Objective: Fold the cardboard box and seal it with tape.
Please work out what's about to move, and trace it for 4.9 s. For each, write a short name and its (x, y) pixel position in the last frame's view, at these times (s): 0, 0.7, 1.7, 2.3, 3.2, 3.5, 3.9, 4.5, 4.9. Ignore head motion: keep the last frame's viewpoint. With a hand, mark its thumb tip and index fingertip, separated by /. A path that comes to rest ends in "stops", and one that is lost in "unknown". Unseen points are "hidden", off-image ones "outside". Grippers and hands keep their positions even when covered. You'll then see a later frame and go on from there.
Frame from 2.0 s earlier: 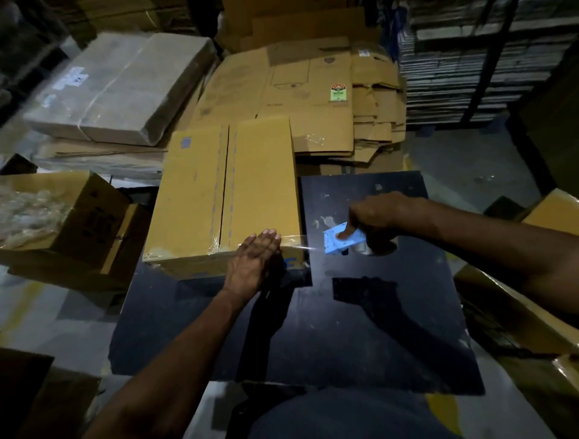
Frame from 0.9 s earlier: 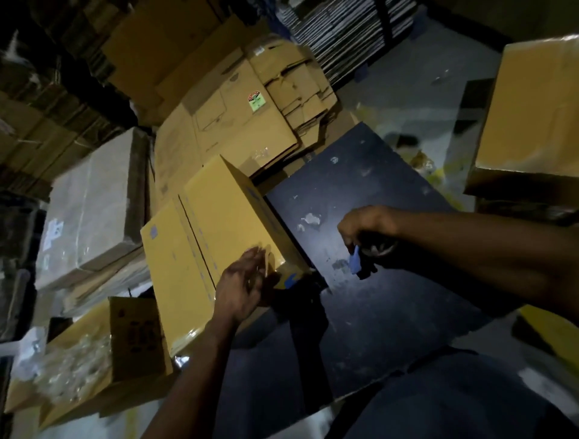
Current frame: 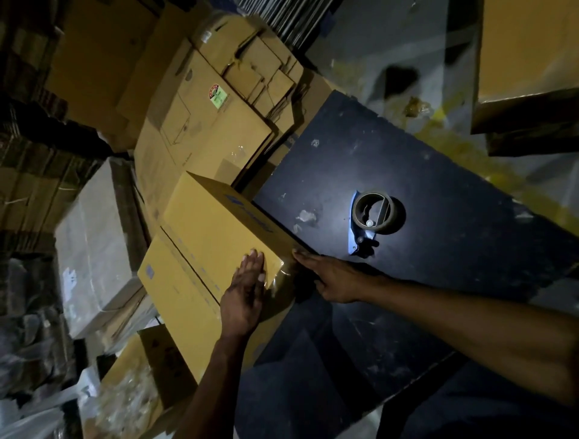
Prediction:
yellow cardboard box: (217, 267) (217, 229) (217, 205) (218, 211) (215, 219) (215, 224) (212, 230) (219, 233) (220, 234)
left hand: (263, 277)/(260, 253) (244, 173)/(239, 155) (248, 155)/(244, 137) (248, 156)/(243, 137) (241, 163)/(236, 148) (243, 243)/(243, 220) (270, 281)/(254, 244) (275, 265)/(253, 233) (264, 250)/(250, 239)
right hand: (318, 283)/(293, 247) (296, 152)/(288, 126) (255, 116)/(264, 114) (267, 125)/(268, 113) (265, 192)/(275, 166) (262, 213)/(267, 186) (265, 250)/(270, 208) (291, 250)/(289, 224) (281, 268)/(289, 235)

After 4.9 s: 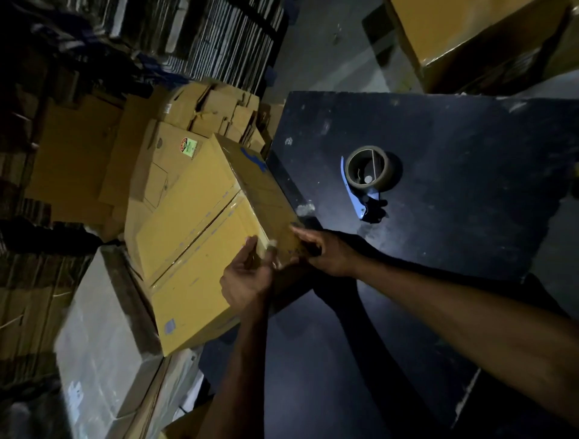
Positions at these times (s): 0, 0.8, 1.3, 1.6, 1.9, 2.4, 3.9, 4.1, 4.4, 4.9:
yellow cardboard box: (217, 243) (216, 246) (219, 246) (219, 246) (219, 247) (219, 244) (251, 333) (263, 350) (265, 348) (257, 342)
left hand: (268, 241)/(250, 238) (282, 266)/(258, 237) (263, 259)/(258, 241) (259, 264)/(257, 242) (255, 273)/(258, 243) (258, 272)/(259, 243) (194, 409)/(203, 410) (192, 406)/(202, 403) (197, 390)/(194, 404) (201, 366)/(173, 393)
right hand: (294, 262)/(291, 228) (276, 252)/(285, 226) (277, 239)/(285, 225) (288, 241)/(293, 226) (281, 249)/(289, 228) (277, 251)/(286, 225) (233, 302)/(239, 273) (262, 309)/(274, 293) (259, 302)/(264, 292) (262, 294)/(280, 272)

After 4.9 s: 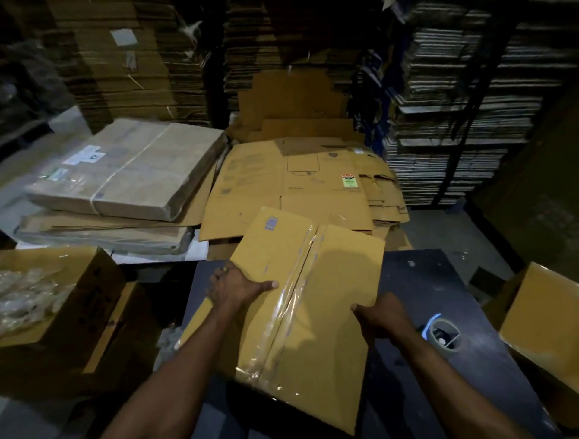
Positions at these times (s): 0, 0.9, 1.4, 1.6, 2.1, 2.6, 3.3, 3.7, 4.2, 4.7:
yellow cardboard box: (289, 312) (280, 285) (297, 281) (292, 281) (319, 269) (318, 269) stops
blue tape dispenser with tape roll: (441, 335) (441, 335) (441, 335) (441, 335) (441, 335) (435, 348) (437, 353) (372, 336) (330, 326) (325, 332)
left hand: (279, 283)/(227, 264) (337, 343)/(328, 291) (309, 312)/(292, 296) (365, 355)/(319, 310) (354, 328)/(336, 296) (364, 321)/(357, 299) (386, 336)/(409, 355) (335, 329)/(347, 333) (245, 352)/(251, 361) (253, 350)/(260, 370)
right hand: (352, 305)/(366, 310) (373, 272)/(384, 287) (339, 337)/(351, 350) (370, 261)/(371, 256) (419, 307)/(416, 285) (434, 328)/(429, 324) (448, 355)/(431, 331) (384, 358)/(366, 312) (344, 342)/(316, 321) (328, 337)/(305, 324)

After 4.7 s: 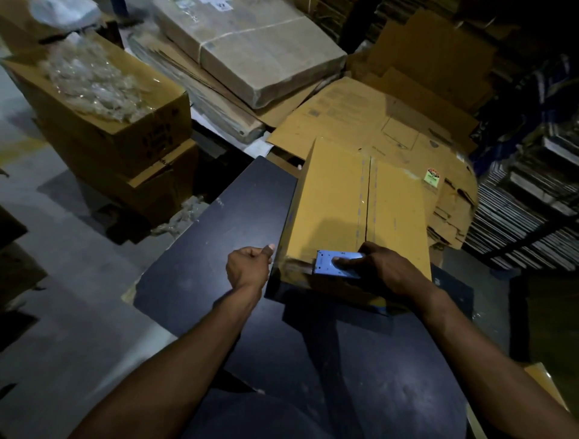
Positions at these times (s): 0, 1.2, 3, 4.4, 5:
yellow cardboard box: (360, 217) (354, 218) (358, 227) (348, 219) (378, 231)
blue tape dispenser with tape roll: (344, 268) (320, 267) (482, 313) (489, 338) (470, 371)
left hand: (273, 244)/(270, 261) (283, 249)/(275, 275) (367, 301)/(370, 273) (349, 290)/(366, 275) (410, 292)/(404, 282)
right hand: (347, 272)/(330, 252) (330, 269)/(350, 268) (455, 299)/(445, 291) (460, 340)/(434, 313) (444, 352)/(420, 344)

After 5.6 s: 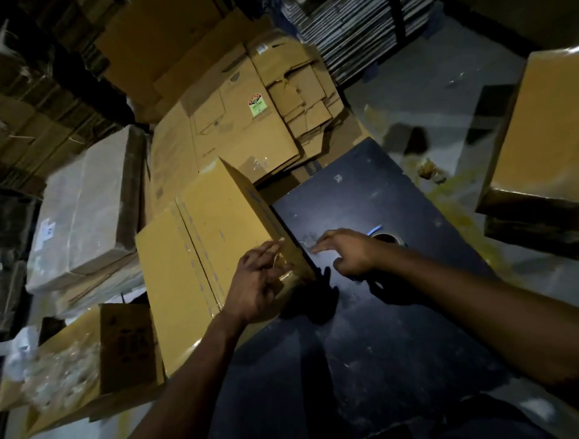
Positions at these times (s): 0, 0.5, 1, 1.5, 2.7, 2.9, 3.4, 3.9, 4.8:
left hand: (276, 282)/(292, 266) (277, 265)/(293, 254) (269, 201)/(275, 191) (267, 220)/(271, 200) (268, 218)/(273, 198) (268, 217)/(273, 198) (268, 217)/(272, 197) (259, 216)/(260, 197) (246, 347)/(236, 307)
right hand: (341, 264)/(311, 248) (339, 280)/(310, 258) (326, 215)/(319, 187) (305, 219)/(303, 190) (283, 173)/(284, 182) (286, 189)/(289, 185) (287, 189)/(293, 168) (288, 226)/(292, 185) (246, 329)/(240, 285)

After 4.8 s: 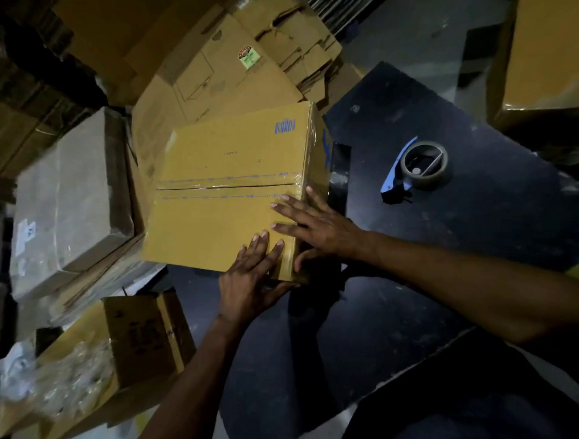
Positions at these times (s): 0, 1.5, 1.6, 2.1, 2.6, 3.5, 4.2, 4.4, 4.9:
yellow cardboard box: (240, 190) (252, 194) (251, 195) (241, 199) (237, 203) (264, 243) (274, 72) outside outside
left hand: (295, 279)/(277, 240) (300, 284)/(275, 244) (296, 279)/(273, 244) (293, 281)/(270, 246) (296, 281)/(272, 246) (224, 292)/(226, 316) (186, 134)/(174, 158) outside/(321, 25) outside
right hand: (291, 262)/(276, 217) (304, 279)/(282, 225) (299, 269)/(282, 226) (298, 275)/(282, 226) (296, 279)/(282, 230) (280, 175)/(291, 165) outside outside outside

